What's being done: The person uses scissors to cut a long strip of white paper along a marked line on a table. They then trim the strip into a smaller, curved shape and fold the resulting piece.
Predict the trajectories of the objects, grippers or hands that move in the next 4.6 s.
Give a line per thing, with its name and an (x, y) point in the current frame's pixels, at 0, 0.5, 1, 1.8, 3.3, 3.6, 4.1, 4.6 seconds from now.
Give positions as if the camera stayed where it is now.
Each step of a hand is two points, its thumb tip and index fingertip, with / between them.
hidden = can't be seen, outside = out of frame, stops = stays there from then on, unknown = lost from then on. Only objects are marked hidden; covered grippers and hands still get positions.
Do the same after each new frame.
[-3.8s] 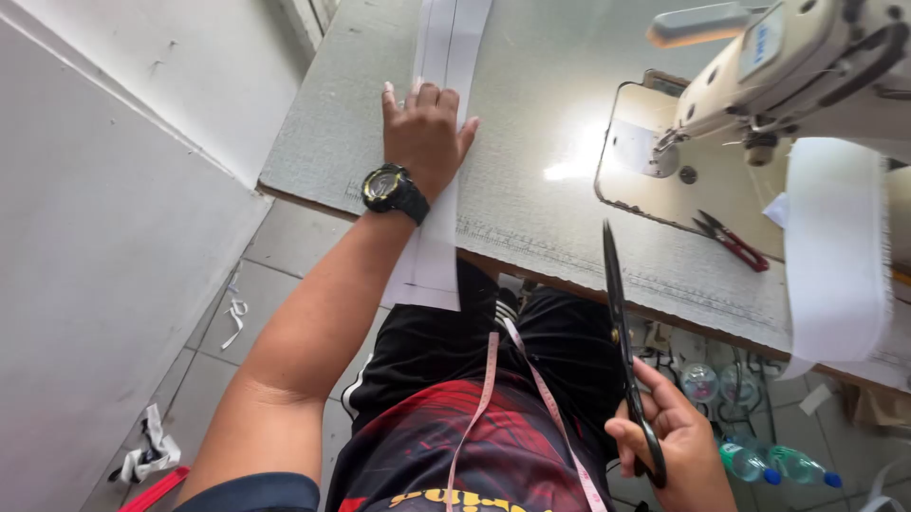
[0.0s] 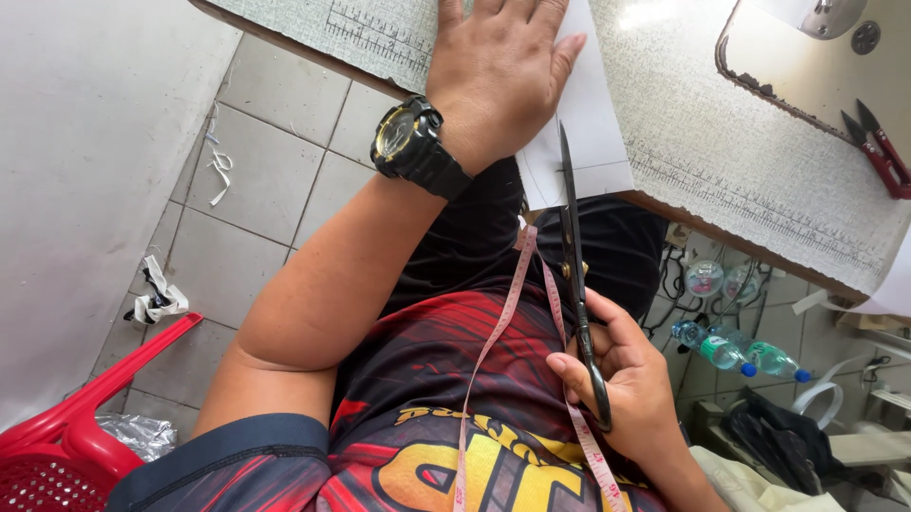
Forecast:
large black tailor's scissors: (575, 270) (579, 269) (579, 271) (583, 273) (589, 312) (585, 251) stops
white paper strip with curved marking: (558, 114) (557, 119) (555, 124) hidden (552, 161) (556, 188) (556, 189) (556, 204)
right hand: (554, 361)/(577, 290) (557, 361)/(581, 289) (557, 360)/(580, 290) (560, 360)/(581, 293) (559, 352)/(581, 289) (566, 354)/(580, 270) (569, 362)/(578, 279) (546, 348)/(573, 270)

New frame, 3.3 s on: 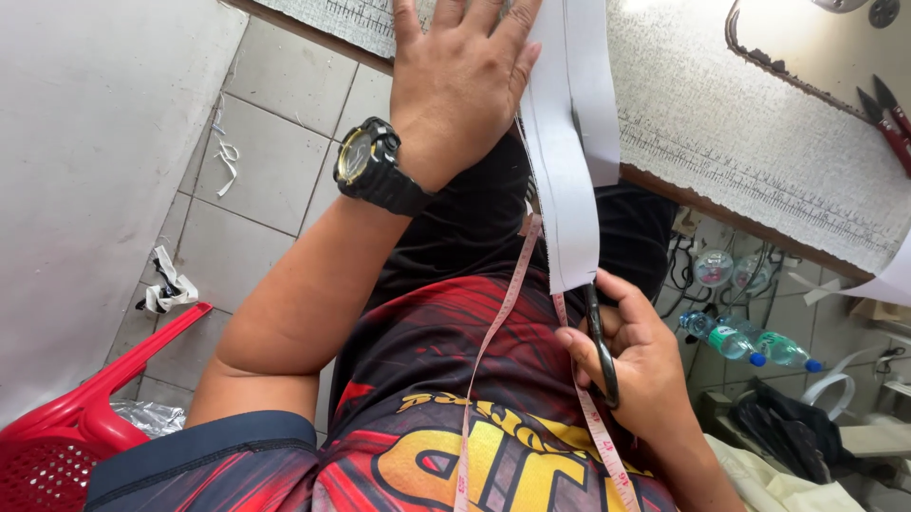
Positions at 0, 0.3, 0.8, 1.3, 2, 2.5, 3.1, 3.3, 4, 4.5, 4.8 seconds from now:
large black tailor's scissors: (592, 296) (589, 234) (589, 240) (588, 232) (596, 207) (597, 221) (594, 216) (596, 230) (597, 216) (590, 203) (590, 203)
white paper strip with curved marking: (555, 142) (559, 170) (559, 170) (559, 187) (567, 193) (564, 193) (562, 196) (564, 203) (565, 203) (556, 211) (558, 211)
white paper offcut strip: (598, 100) (602, 91) (600, 92) (600, 94) (605, 92) (603, 93) (600, 97) (599, 91) (608, 88) (608, 79) (608, 80)
left hand: (536, 49)/outside (541, 73)/outside (544, 80)/(545, 6) (544, 112)/(551, 46) (551, 67)/outside (552, 86)/(556, 20) (549, 107)/(556, 56) (543, 63)/(548, 1) (541, 70)/(544, 6) (538, 109)/(545, 51) (540, 108)/(546, 51)
right hand: (562, 336)/(584, 273) (569, 337)/(583, 253) (572, 346)/(582, 263) (549, 332)/(576, 254) (556, 334)/(583, 261) (561, 329)/(588, 257) (558, 326)/(588, 259) (570, 351)/(587, 297) (559, 319)/(588, 246) (561, 297)/(585, 226) (556, 301)/(581, 228)

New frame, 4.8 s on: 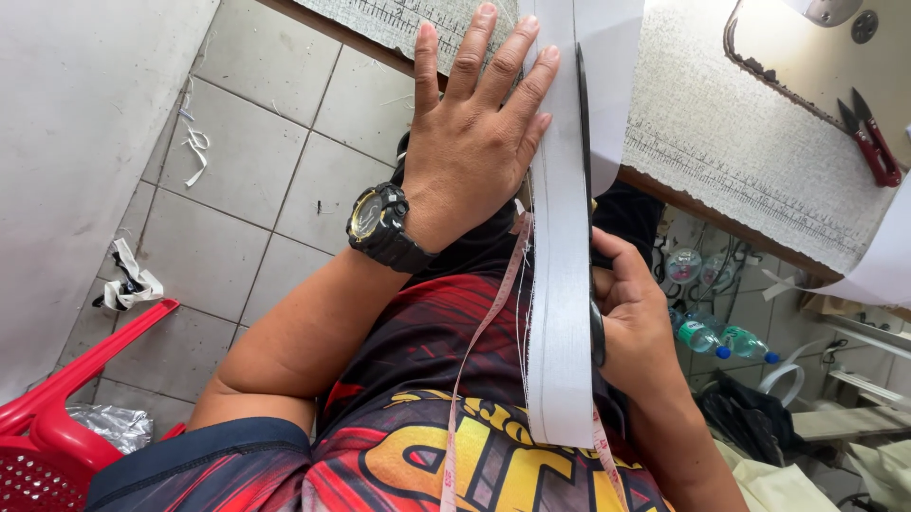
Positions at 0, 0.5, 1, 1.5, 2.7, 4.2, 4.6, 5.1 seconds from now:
large black tailor's scissors: (591, 206) (587, 188) (581, 164) (576, 131) outside outside (561, 24) (732, 170)
white paper strip with curved marking: (561, 213) (556, 217) (556, 217) (550, 213) (486, 35) outside outside (505, 244)
white paper offcut strip: (612, 85) (706, 22) stops
left hand: (546, 111)/(555, 53) (539, 76)/(539, 7) (536, 75)/(535, 3) (534, 77)/(530, 7) outside outside (106, 185)/(103, 129) (520, 314)/(525, 295)
right hand: (556, 302)/(580, 230) (554, 278)/(580, 208) (536, 263)/(568, 196) (537, 230)/(559, 165) outside outside (593, 154)/(609, 25) (627, 259)/(738, 172)

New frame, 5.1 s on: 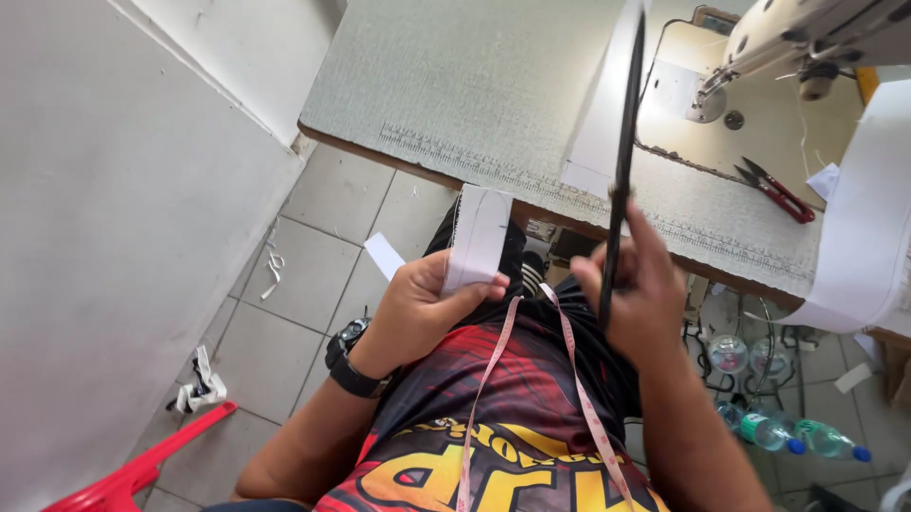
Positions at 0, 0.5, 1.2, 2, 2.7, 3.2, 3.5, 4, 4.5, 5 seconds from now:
large black tailor's scissors: (621, 192) (559, 306) (557, 319) (560, 319) (567, 322) (568, 324) stops
white paper strip with curved marking: (477, 242) (507, 247) (508, 255) (509, 252) (524, 263) (523, 266) (518, 268) (513, 273) (512, 282) (499, 285)
left hand: (492, 288)/(495, 277) (531, 270)/(525, 259) (519, 252)/(519, 264) (521, 254)/(517, 271) (537, 269)/(525, 286) (537, 275)/(521, 292) (532, 278)/(519, 293) (530, 279)/(520, 297) (528, 293)/(510, 305) (516, 292)/(495, 306)
right hand: (572, 261)/(627, 194) (549, 412)/(571, 315) (540, 423)/(564, 322) (534, 414)/(568, 326) (538, 412)/(571, 323) (543, 414)/(572, 325) (545, 419)/(578, 329) (546, 421)/(578, 333) (551, 423)/(581, 332) (553, 426)/(580, 335)

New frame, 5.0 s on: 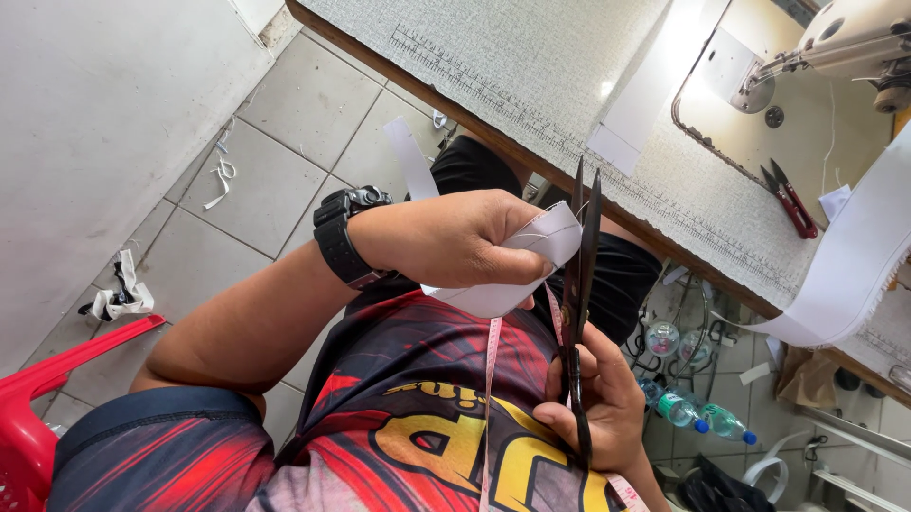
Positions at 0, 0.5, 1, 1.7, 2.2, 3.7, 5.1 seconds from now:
large black tailor's scissors: (574, 313) (586, 316) (644, 273) (571, 322) (570, 323) (676, 170) (568, 303)
white paper strip with curved marking: (527, 259) (516, 262) (542, 279) (521, 272) (521, 270) (501, 194) (536, 102)
left hand: (545, 271)/(518, 283) (540, 262)/(507, 270) (549, 299)/(526, 299) (548, 268)/(549, 301) (546, 267)/(550, 301) (520, 251)/(529, 250) (576, 162)/(572, 181)
right hand: (539, 411)/(580, 320) (547, 402)/(591, 322) (583, 375)/(642, 281) (559, 435)/(583, 328) (555, 434)/(585, 330) (559, 255)/(664, 195) (533, 401)/(571, 313)

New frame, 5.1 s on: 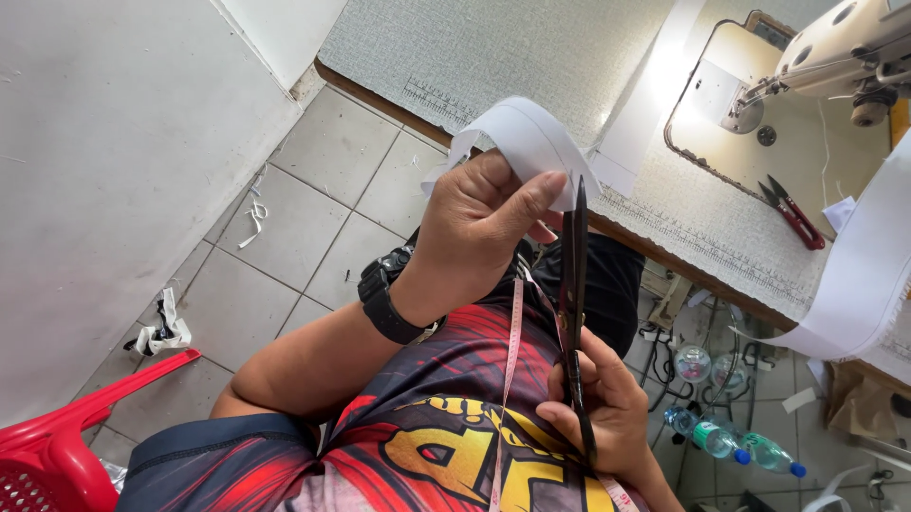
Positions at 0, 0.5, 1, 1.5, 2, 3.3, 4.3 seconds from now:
white paper strip with curved marking: (521, 135) (526, 138) (534, 139) (541, 142) (547, 155) (551, 172) (555, 176)
left hand: (558, 183)/(558, 200) (562, 191)/(566, 205) (568, 194)/(573, 207) (568, 199)/(572, 210) (574, 215)/(575, 229) (565, 216)/(558, 234) (565, 212)/(552, 229)

